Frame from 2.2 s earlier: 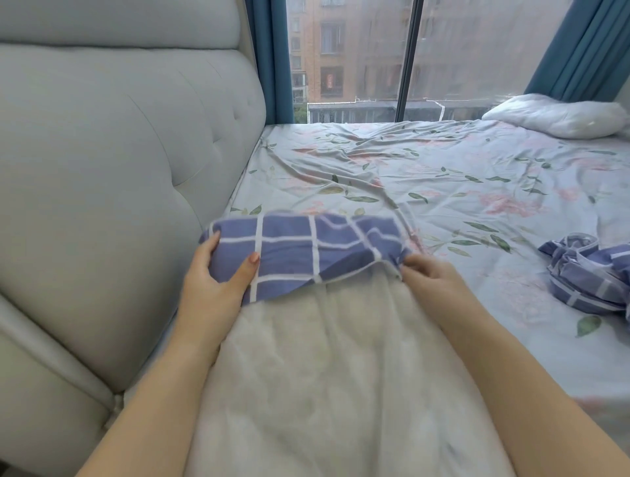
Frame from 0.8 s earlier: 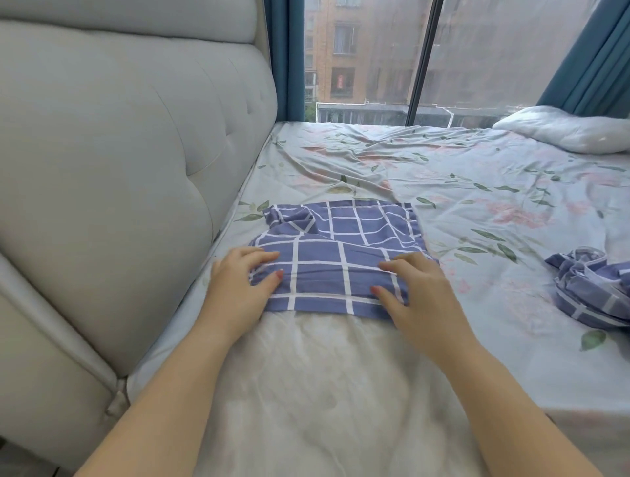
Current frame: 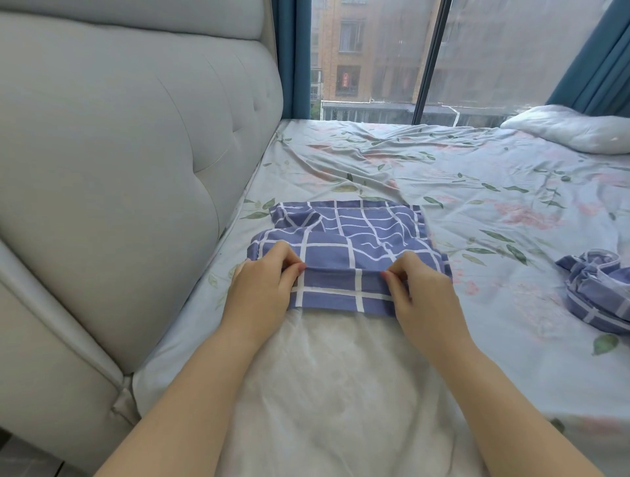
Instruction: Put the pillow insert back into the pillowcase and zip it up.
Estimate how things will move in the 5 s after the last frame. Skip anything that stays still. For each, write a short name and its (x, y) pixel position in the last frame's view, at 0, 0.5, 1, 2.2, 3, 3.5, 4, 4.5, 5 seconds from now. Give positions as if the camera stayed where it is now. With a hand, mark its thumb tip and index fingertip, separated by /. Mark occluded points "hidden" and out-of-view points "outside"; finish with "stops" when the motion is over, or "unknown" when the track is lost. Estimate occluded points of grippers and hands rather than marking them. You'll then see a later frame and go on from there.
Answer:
blue checked pillowcase: (346, 254) (347, 277) (346, 276) (349, 282) (358, 272) (365, 277) (368, 274) (359, 278) (363, 278)
off-white pillow insert: (349, 379) (347, 400) (348, 396) (351, 410) (337, 401) (331, 397) (343, 406) stops
left hand: (296, 262)/(296, 274) (316, 290)/(317, 272) (313, 273)/(313, 277) (307, 296)/(299, 309) (267, 248)/(286, 254) (286, 254)/(307, 255) (266, 240)/(288, 234) (260, 241)/(278, 243) (270, 228)/(286, 229)
right hand: (389, 272)/(395, 283) (355, 293)/(368, 298) (376, 283)/(386, 293) (371, 303)/(389, 318) (342, 279)/(339, 276) (328, 271)/(325, 240) (345, 274)/(337, 263) (318, 288)/(314, 297) (319, 291)/(309, 288)

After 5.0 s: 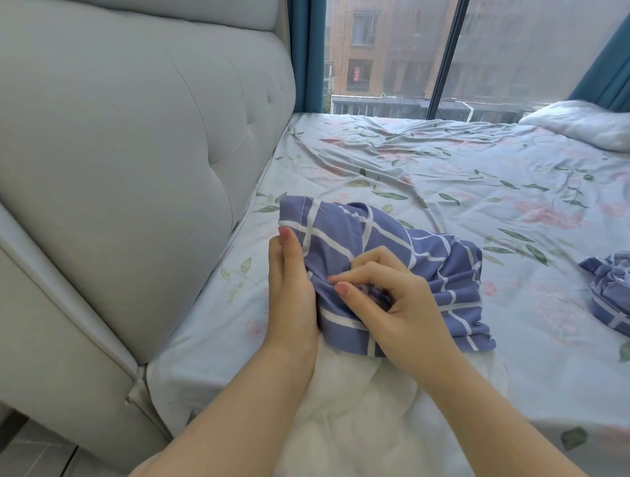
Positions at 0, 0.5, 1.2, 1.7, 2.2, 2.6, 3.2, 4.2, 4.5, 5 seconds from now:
blue checked pillowcase: (384, 275) (382, 278) (367, 284) (348, 265) (332, 272) (332, 272) (338, 273) (326, 272) (324, 271) (336, 270)
off-white pillow insert: (364, 408) (364, 410) (372, 403) (367, 393) (379, 394) (378, 394) (384, 391) (404, 402) (395, 403) (386, 402)
left hand: (289, 221)/(302, 223) (329, 241)/(320, 262) (332, 263)/(316, 265) (297, 259)/(257, 243) (397, 253)/(394, 223) (395, 262)/(395, 269) (382, 257)/(383, 270) (412, 262)/(409, 262) (404, 259)/(407, 266) (422, 252)/(432, 265)
right hand: (338, 287)/(328, 284) (340, 292)/(337, 302) (443, 268)/(462, 277) (448, 275)/(428, 260) (423, 257)/(401, 233) (437, 255)/(414, 245) (493, 269)/(420, 281) (495, 261)/(390, 262) (456, 263)/(379, 270) (433, 258)/(373, 260)

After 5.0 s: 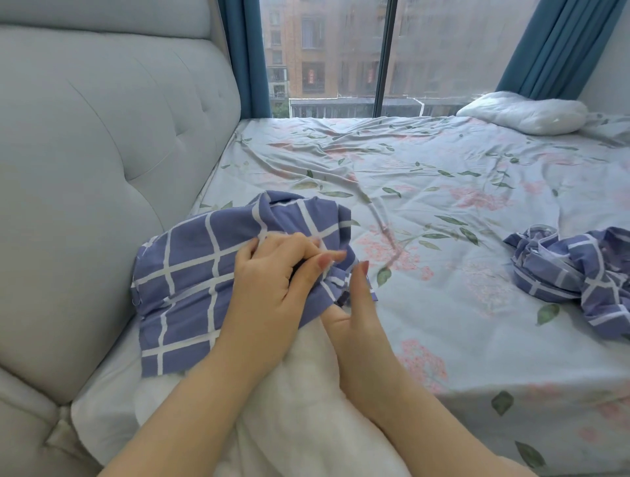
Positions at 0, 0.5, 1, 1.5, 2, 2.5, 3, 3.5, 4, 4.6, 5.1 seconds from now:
blue checked pillowcase: (246, 277) (251, 275) (260, 278) (273, 281) (287, 229) (292, 269) (293, 269) (301, 286) (289, 283) (292, 286) (296, 283)
off-white pillow insert: (300, 401) (294, 407) (299, 392) (289, 395) (300, 383) (305, 391) (297, 394) (296, 408) (292, 408) (295, 404) (304, 401)
left hand: (322, 250)/(336, 260) (322, 271)/(333, 290) (299, 280)/(308, 278) (199, 264)/(181, 274) (190, 234)/(168, 205) (217, 266)/(207, 254) (245, 279)/(250, 265) (251, 287)/(257, 277) (251, 279)/(245, 298) (220, 276)/(213, 261) (196, 267)/(193, 285)
right hand: (338, 254)/(294, 262) (376, 247)/(294, 267) (387, 262)/(374, 274) (355, 265)/(359, 291) (390, 239)/(392, 265) (375, 251)/(378, 264) (326, 265)/(343, 292) (314, 294)/(351, 315) (327, 288)/(332, 295) (331, 284)/(335, 295) (386, 268)/(385, 269)

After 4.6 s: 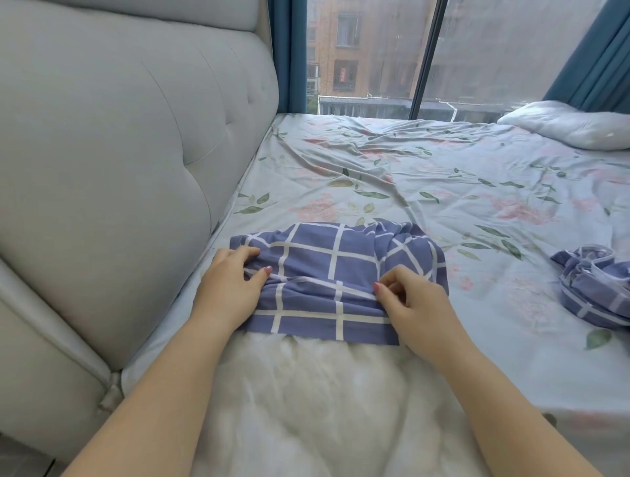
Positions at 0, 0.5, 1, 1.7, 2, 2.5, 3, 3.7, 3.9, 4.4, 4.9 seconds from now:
blue checked pillowcase: (337, 281) (337, 279) (340, 279) (336, 282) (338, 290) (351, 287) (350, 290) (338, 284) (339, 291) (332, 294) (337, 292)
off-white pillow insert: (335, 398) (340, 397) (340, 398) (339, 400) (335, 408) (334, 407) (332, 413) (332, 400) (334, 409) (332, 409) (341, 407)
left hand: (266, 265)/(259, 249) (242, 253)/(236, 271) (233, 235)/(239, 262) (227, 260)/(240, 277) (232, 253)/(239, 272) (253, 254)/(271, 271) (299, 262)/(313, 246) (276, 267)/(284, 276) (277, 269)/(278, 286) (280, 277)/(278, 267) (265, 264)/(265, 275)
right hand: (378, 284)/(382, 296) (431, 274)/(429, 274) (441, 272)/(447, 296) (432, 292)/(448, 317) (429, 337)/(451, 351) (336, 279)/(331, 256) (302, 309)/(308, 318) (382, 280)/(395, 297) (384, 276)/(403, 304) (397, 297)/(403, 296) (426, 272)/(432, 295)

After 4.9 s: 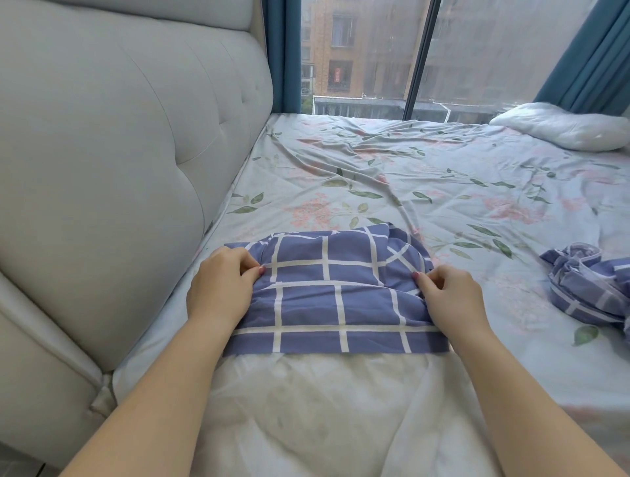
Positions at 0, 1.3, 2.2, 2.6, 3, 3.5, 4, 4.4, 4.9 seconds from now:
blue checked pillowcase: (330, 291) (333, 287) (333, 282) (338, 284) (345, 286) (353, 295) (351, 295) (356, 294) (348, 301)
off-white pillow insert: (335, 405) (338, 406) (341, 411) (340, 409) (334, 411) (337, 425) (337, 419) (333, 420) (326, 419)
left hand: (258, 264)/(258, 275) (221, 250)/(249, 263) (216, 263)/(234, 273) (236, 246)/(256, 252) (239, 242)/(257, 245) (248, 237)/(271, 238) (230, 242)/(260, 247) (281, 229)/(309, 255) (270, 290)/(274, 331)
right hand: (418, 271)/(424, 294) (420, 276)/(405, 285) (435, 254)/(405, 257) (468, 251)/(428, 268) (309, 269)/(302, 258) (275, 316)/(301, 332) (317, 285)/(316, 296) (312, 274)/(314, 247) (306, 292)/(306, 246)

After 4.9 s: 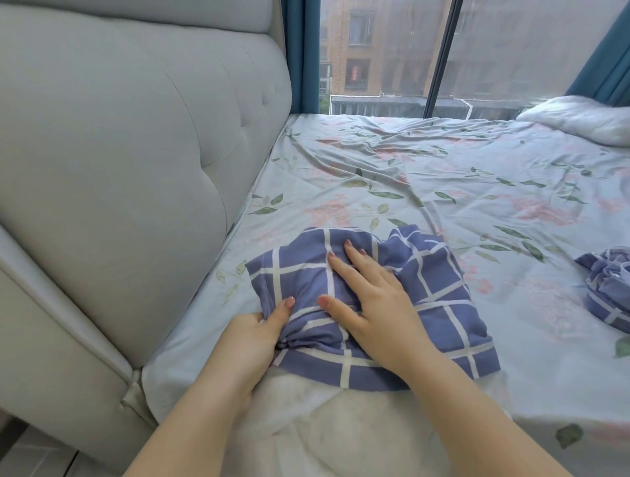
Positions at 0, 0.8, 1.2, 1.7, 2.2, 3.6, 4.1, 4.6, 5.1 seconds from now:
blue checked pillowcase: (372, 305) (363, 305) (358, 300) (353, 297) (353, 296) (351, 299) (351, 300) (350, 304) (355, 304)
off-white pillow insert: (349, 425) (352, 428) (341, 422) (375, 418) (373, 417) (386, 423) stops
left hand: (292, 292)/(296, 334) (271, 271)/(270, 284) (276, 262)/(262, 268) (336, 287)/(331, 291) (320, 276)/(318, 305) (393, 285)/(394, 280) (399, 285)/(382, 314) (404, 303)/(390, 314) (390, 296)/(380, 311)
right hand: (330, 296)/(328, 249) (319, 364)/(334, 346) (327, 337)/(343, 338) (451, 295)/(444, 295) (460, 304)/(467, 316) (464, 278)/(470, 291) (461, 276)/(464, 290) (461, 316)/(462, 326) (457, 337)/(459, 347)

